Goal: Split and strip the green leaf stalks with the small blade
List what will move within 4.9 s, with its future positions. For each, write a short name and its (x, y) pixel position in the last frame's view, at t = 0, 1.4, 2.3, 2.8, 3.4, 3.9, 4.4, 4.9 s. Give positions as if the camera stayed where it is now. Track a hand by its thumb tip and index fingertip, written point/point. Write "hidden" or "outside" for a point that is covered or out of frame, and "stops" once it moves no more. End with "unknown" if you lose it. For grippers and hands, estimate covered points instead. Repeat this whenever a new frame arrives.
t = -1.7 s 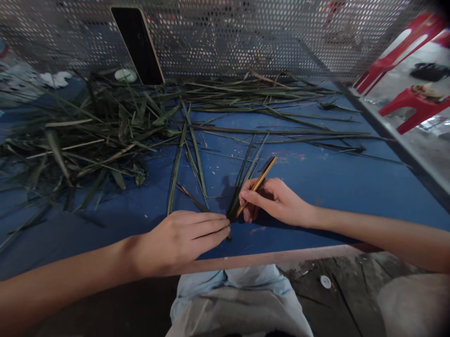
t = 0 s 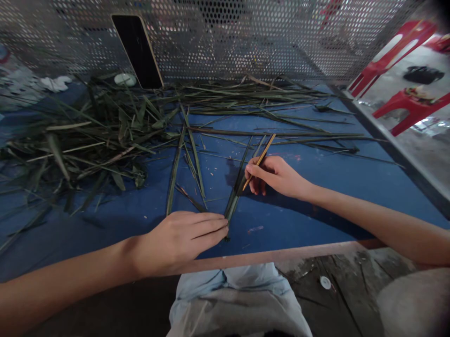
small yellow craft knife: (259, 162) (271, 141) (272, 145) (277, 170) hidden hidden hidden hidden
folded green leaf stalk with split strips: (234, 197) (237, 190) hidden (243, 185) (241, 202) (239, 197) (243, 194) (238, 187)
right hand: (244, 166)/(249, 181) (258, 143)/(260, 157) (261, 147)/(271, 155) (254, 119)/(242, 158) (232, 174)/(235, 172) (243, 153)/(240, 154) (241, 159)/(239, 161) (241, 157)/(238, 155)

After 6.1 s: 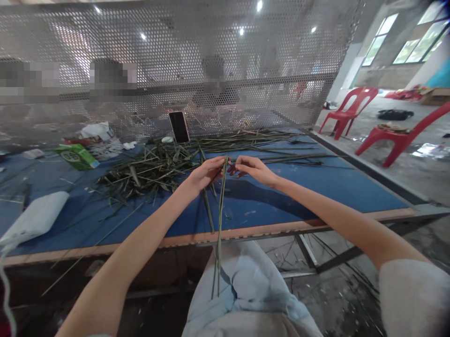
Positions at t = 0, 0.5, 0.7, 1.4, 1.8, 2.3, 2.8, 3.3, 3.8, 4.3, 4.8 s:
folded green leaf stalk with split strips: (222, 192) (225, 192) (225, 193) (233, 193) (242, 195) (246, 190) (248, 191) (242, 184) (236, 185) (239, 184) (240, 186)
left hand: (226, 161)/(229, 162) (226, 160)/(228, 161) (226, 160)/(228, 161) (232, 167)/(233, 167) (239, 172)/(237, 168) (235, 164)/(233, 161) (237, 164)/(234, 162) (228, 159)/(226, 156) (225, 158)/(226, 155) (227, 158)/(225, 156) (230, 161)/(228, 157)
right hand: (235, 166)/(239, 171) (235, 166)/(238, 171) (235, 166)/(238, 171) (236, 165)/(238, 169) (237, 165)/(236, 165) (234, 174)/(229, 174) (234, 174)/(229, 176) (241, 164)/(235, 162) (235, 171)/(233, 171) (234, 168)/(233, 174) (247, 147)/(245, 150)

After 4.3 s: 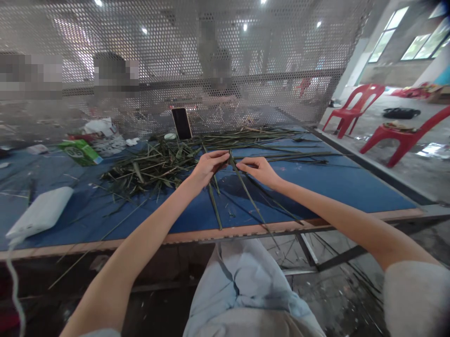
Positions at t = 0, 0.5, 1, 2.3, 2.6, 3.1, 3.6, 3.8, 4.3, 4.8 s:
left hand: (231, 155)/(229, 153) (233, 158)/(231, 154) (231, 156)/(230, 154) (230, 158)/(232, 156) (230, 158)/(232, 156) (231, 158)/(232, 156) (237, 163)/(242, 162) (239, 164)/(242, 163) (240, 166)/(244, 164) (242, 166)/(242, 160)
right hand: (238, 165)/(237, 172) (252, 144)/(249, 147) (255, 140)/(250, 144) (238, 166)/(238, 181) (238, 166)/(238, 181) (238, 166)/(238, 180) (241, 160)/(239, 172) (241, 159)/(241, 170) (242, 161)/(242, 166) (246, 154)/(245, 158)

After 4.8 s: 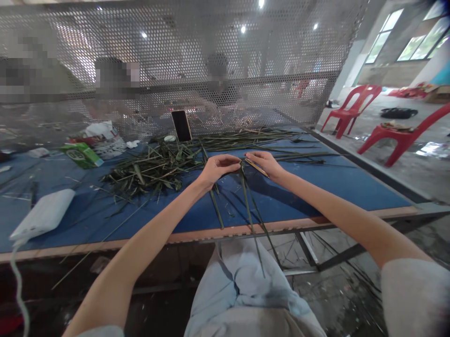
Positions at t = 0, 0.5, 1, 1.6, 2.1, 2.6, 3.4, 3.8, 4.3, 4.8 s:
folded green leaf stalk with split strips: (246, 189) (246, 188) (243, 186) (247, 184) (245, 176) (242, 168) (249, 188) (250, 189) (253, 186) (238, 161)
left hand: (241, 167)/(240, 161) (240, 165)/(241, 158) (238, 162)/(235, 158) (239, 161)/(238, 156) (235, 155)/(232, 152) (222, 147)/(222, 147) (237, 166)/(234, 164) (236, 165)/(233, 163) (238, 165)/(235, 167) (230, 154)/(227, 155)
right hand: (245, 155)/(244, 159) (249, 156)/(249, 159) (242, 159)/(237, 159) (241, 164)/(236, 165) (238, 172)/(235, 175) (234, 179)/(230, 180) (244, 157)/(246, 171) (234, 172)/(240, 182) (236, 168)/(242, 178) (229, 184)/(228, 185)

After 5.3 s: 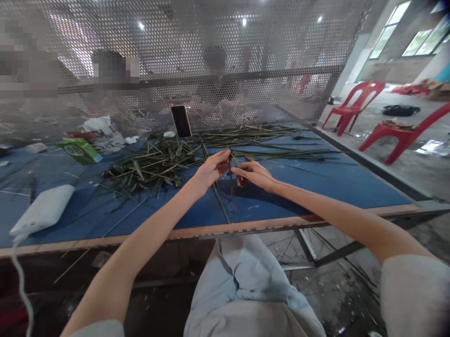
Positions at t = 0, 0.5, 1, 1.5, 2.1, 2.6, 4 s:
right hand: (232, 170)/(237, 179) (231, 175)/(233, 180) (233, 170)/(234, 177) (232, 171)/(232, 178) (232, 168)/(235, 177) (232, 169)/(232, 177) (236, 163)/(238, 168)

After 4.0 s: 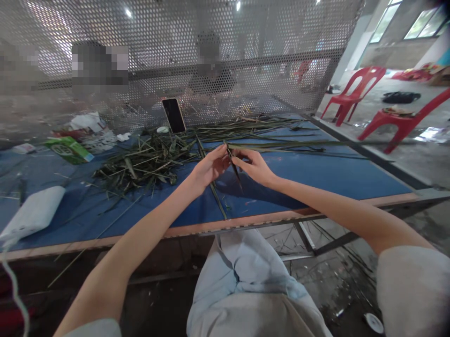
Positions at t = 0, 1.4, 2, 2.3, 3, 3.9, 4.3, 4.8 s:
folded green leaf stalk with split strips: (236, 152) (238, 151) (232, 152) (231, 151) (228, 153) (228, 151) (235, 139) (234, 142)
left hand: (228, 145)/(228, 148) (228, 146)/(224, 144) (225, 145)/(222, 145) (223, 145)/(221, 144) (223, 145)/(226, 139) (224, 158)/(229, 154) (224, 142)/(225, 140) (227, 142)/(224, 137)
right hand: (230, 158)/(232, 163) (233, 160)/(233, 153) (232, 162)/(231, 163) (232, 163)/(232, 163) (230, 163)/(230, 164) (237, 147)/(236, 153) (245, 139)/(243, 150) (245, 135)/(242, 149)

